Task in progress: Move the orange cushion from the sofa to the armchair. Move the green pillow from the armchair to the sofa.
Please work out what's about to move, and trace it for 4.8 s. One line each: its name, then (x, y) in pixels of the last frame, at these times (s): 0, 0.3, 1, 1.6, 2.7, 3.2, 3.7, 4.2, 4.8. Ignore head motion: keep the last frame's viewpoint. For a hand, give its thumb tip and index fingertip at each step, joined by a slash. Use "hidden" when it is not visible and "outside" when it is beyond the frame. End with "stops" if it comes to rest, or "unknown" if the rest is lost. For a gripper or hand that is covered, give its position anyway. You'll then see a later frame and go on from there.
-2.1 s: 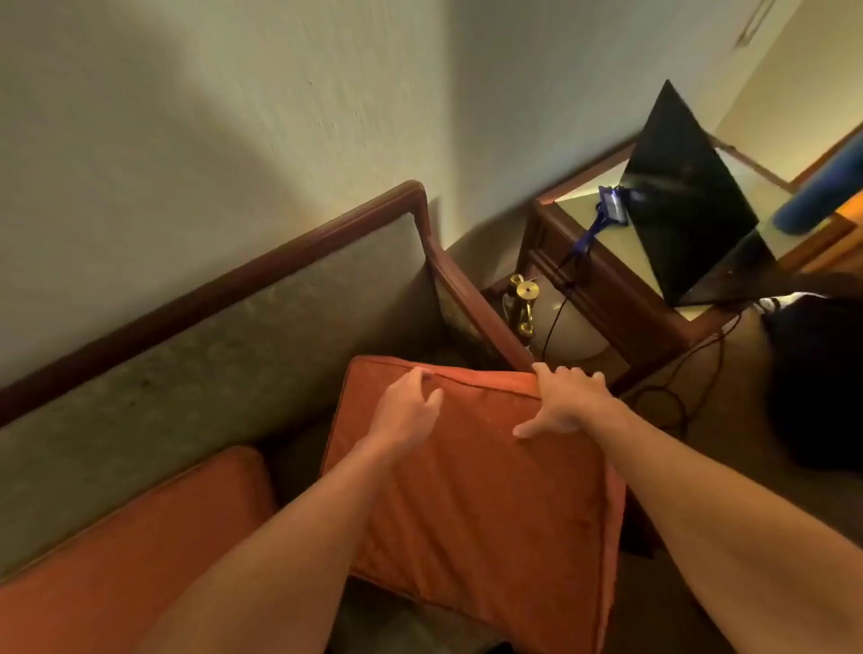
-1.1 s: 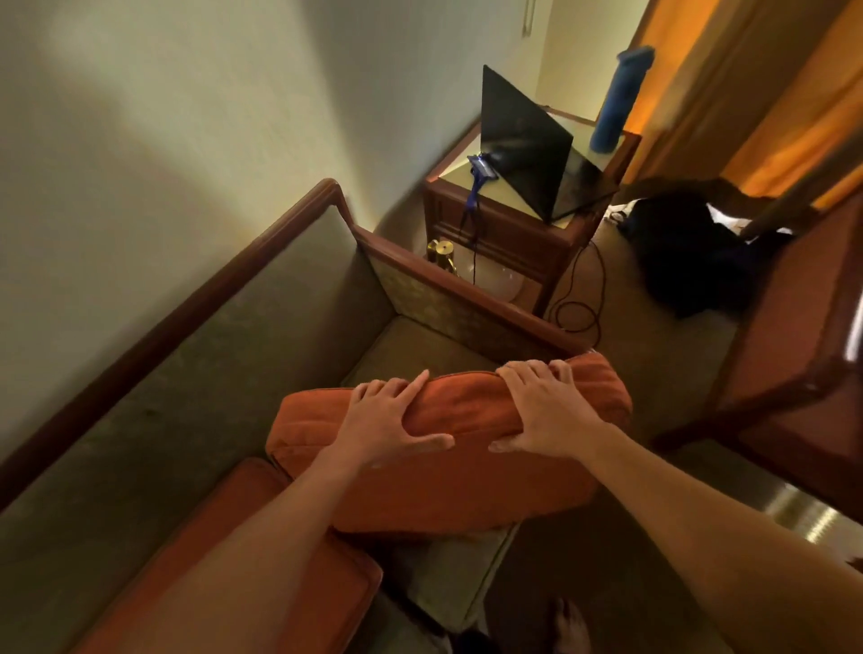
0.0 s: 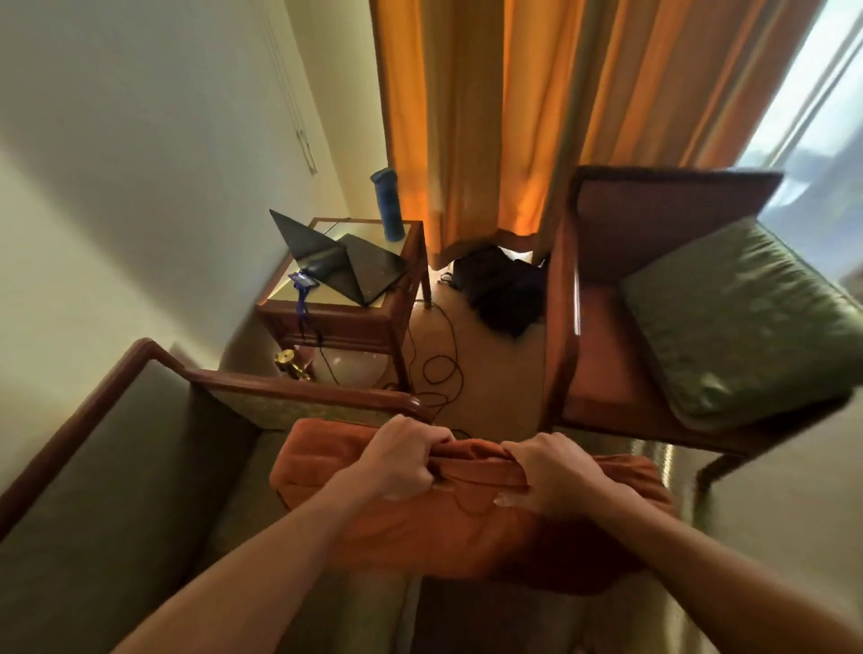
orange cushion: (472, 510) (687, 463) (816, 293) (651, 256) (645, 274) (648, 274) (639, 273) (635, 270) (634, 266)
green patterned pillow: (742, 324) (742, 324) (742, 324) (742, 324) (757, 314) (757, 314) (740, 298) (726, 257) (710, 258)
left hand: (443, 478)/(445, 460) (648, 426)/(635, 395) (776, 217)/(799, 191) (662, 217)/(657, 219) (646, 241)/(623, 222) (646, 243)/(624, 223) (647, 248)/(624, 226) (649, 247)/(624, 220) (642, 250)/(599, 229)
right hand: (490, 498)/(502, 472) (708, 447)/(721, 416) (810, 236)/(834, 229) (664, 246)/(675, 241) (806, 278)/(819, 261) (789, 277)/(824, 260) (751, 257)/(778, 252) (711, 220)/(720, 214) (710, 239)/(731, 196)

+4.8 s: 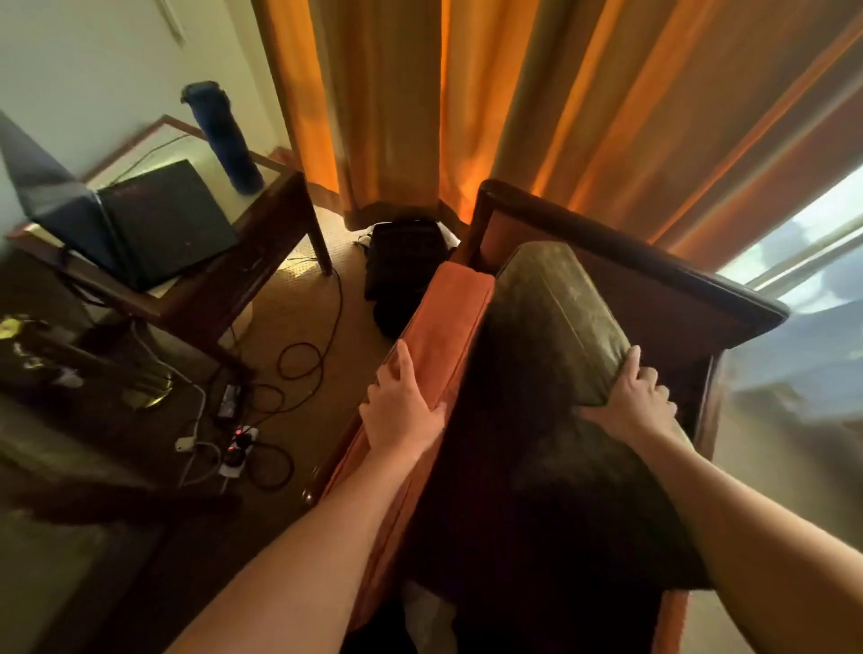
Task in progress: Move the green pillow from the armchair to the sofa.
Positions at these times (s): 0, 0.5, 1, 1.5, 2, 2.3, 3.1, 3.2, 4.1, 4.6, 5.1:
orange cushion: (411, 432) (442, 453) (455, 453) (453, 451) (451, 453) (473, 408) (608, 329) (602, 317) (587, 307) (595, 314) (595, 314)
green patterned pillow: (573, 425) (632, 431) (645, 375) (622, 363) (671, 409) (741, 469) (697, 555) (710, 558) (688, 543) (705, 591) outside
left hand: (446, 402)/(395, 342) (447, 434)/(415, 372) (451, 413)/(410, 361) (476, 416)/(388, 379) (456, 403)/(428, 378) (490, 344)/(469, 307) (648, 317)/(672, 301) (637, 305)/(665, 295) (587, 312)/(636, 270) (653, 512)/(745, 533) (604, 484)/(630, 477)
right hand: (572, 410)/(643, 348) (592, 394)/(624, 367) (585, 321)/(596, 298) (582, 364)/(617, 318) (613, 389)/(630, 372) (660, 416)/(687, 416) (662, 556)/(746, 576) (651, 531)/(777, 548) (642, 506)/(772, 507) (607, 652)/outside outside

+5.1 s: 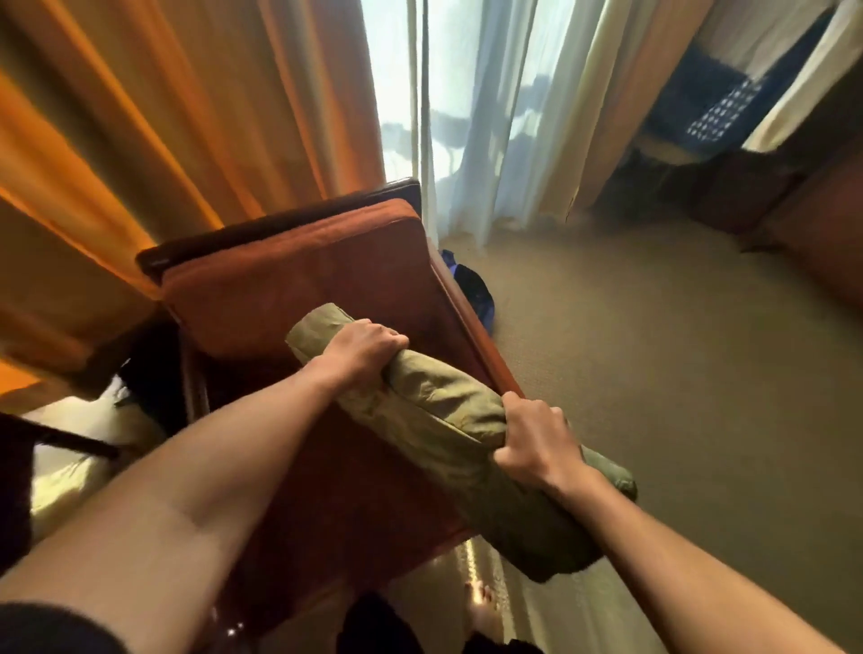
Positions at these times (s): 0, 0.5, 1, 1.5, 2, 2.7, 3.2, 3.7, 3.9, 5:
green patterned pillow: (458, 438) (411, 424) (104, 513) outside outside outside outside outside outside outside
left hand: (383, 377)/(392, 357) (236, 538)/(183, 498) unknown
right hand: (505, 444)/(509, 423) (424, 521)/(415, 474) unknown

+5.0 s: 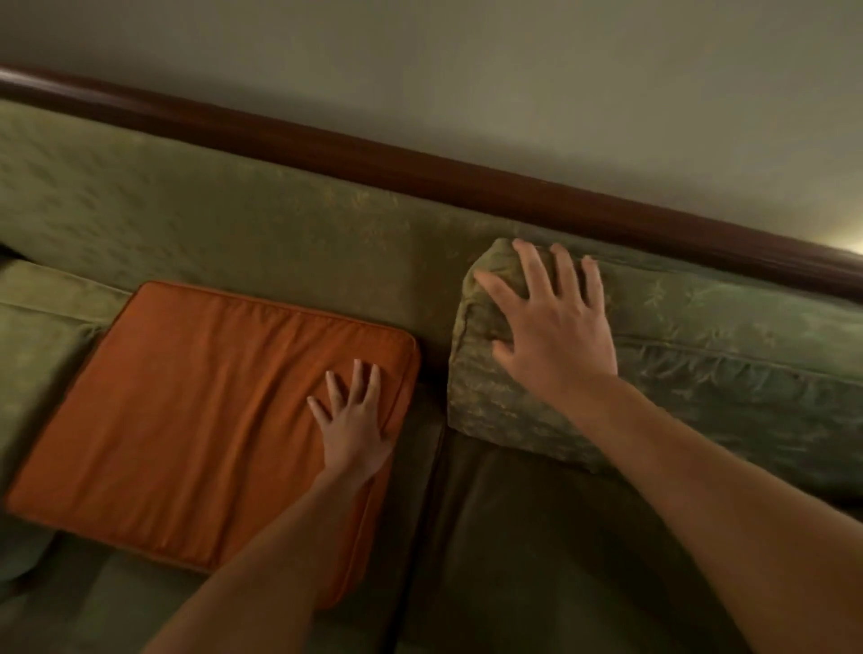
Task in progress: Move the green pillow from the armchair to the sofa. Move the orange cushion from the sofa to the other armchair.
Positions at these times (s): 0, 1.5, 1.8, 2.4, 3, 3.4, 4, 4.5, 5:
green patterned pillow: (661, 378) (620, 370) stops
orange cushion: (222, 425) (222, 425) (222, 425) (222, 425) (241, 437) (199, 439) outside outside outside
left hand: (386, 431)/(368, 363) outside outside (178, 350)/(172, 303) (228, 290)/(232, 296) (165, 289)/(161, 300) outside outside outside
right hand: (491, 345)/(481, 270) outside/(222, 570) (179, 604)/(246, 487) (278, 382)/(313, 332) (318, 322)/(324, 324) (264, 330)/(284, 314) outside/(175, 459) outside/(85, 646) outside

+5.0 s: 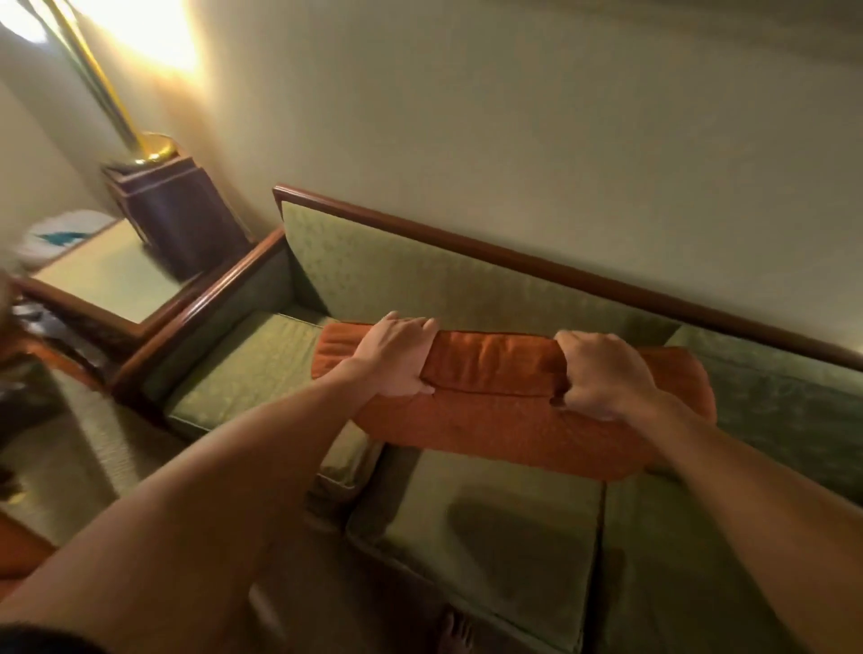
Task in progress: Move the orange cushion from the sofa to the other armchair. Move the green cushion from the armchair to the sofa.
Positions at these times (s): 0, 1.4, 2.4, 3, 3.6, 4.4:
orange cushion: (506, 398) outside outside outside outside outside
right hand: (557, 397)/(563, 364) outside outside outside outside outside

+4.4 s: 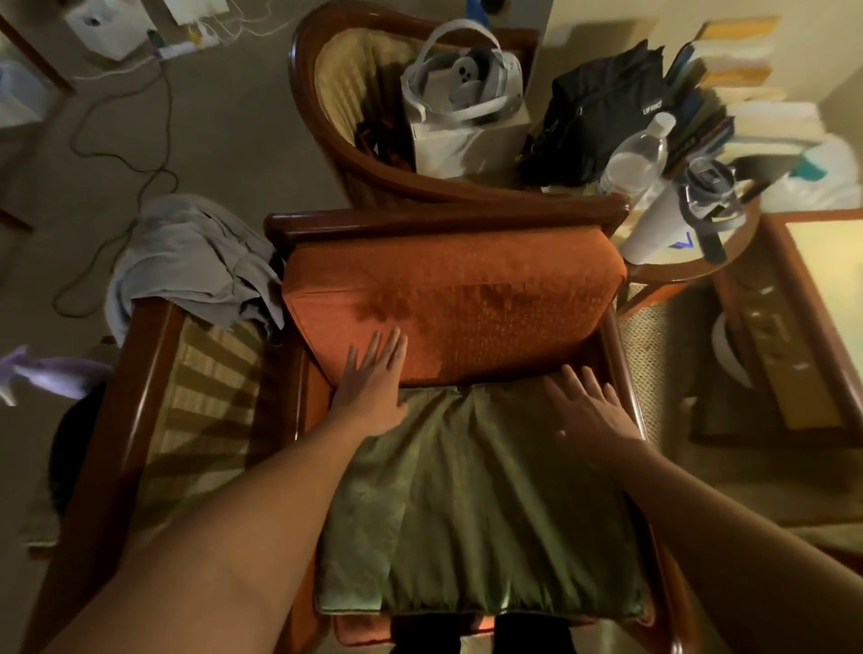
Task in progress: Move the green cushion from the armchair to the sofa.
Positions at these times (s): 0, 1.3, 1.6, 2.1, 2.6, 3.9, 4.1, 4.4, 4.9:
green patterned cushion: (479, 499) (476, 512) (475, 507) (475, 541) (477, 554) outside outside outside outside
left hand: (409, 402)/(402, 333) (411, 396)/(416, 401) (401, 448)/(410, 450) (414, 614)/(414, 620) (376, 641)/(383, 568) outside outside unknown
right hand: (558, 427)/(547, 373) (509, 411)/(517, 404) (538, 475)/(549, 463) (560, 639)/(551, 494) outside/(546, 578) outside unknown

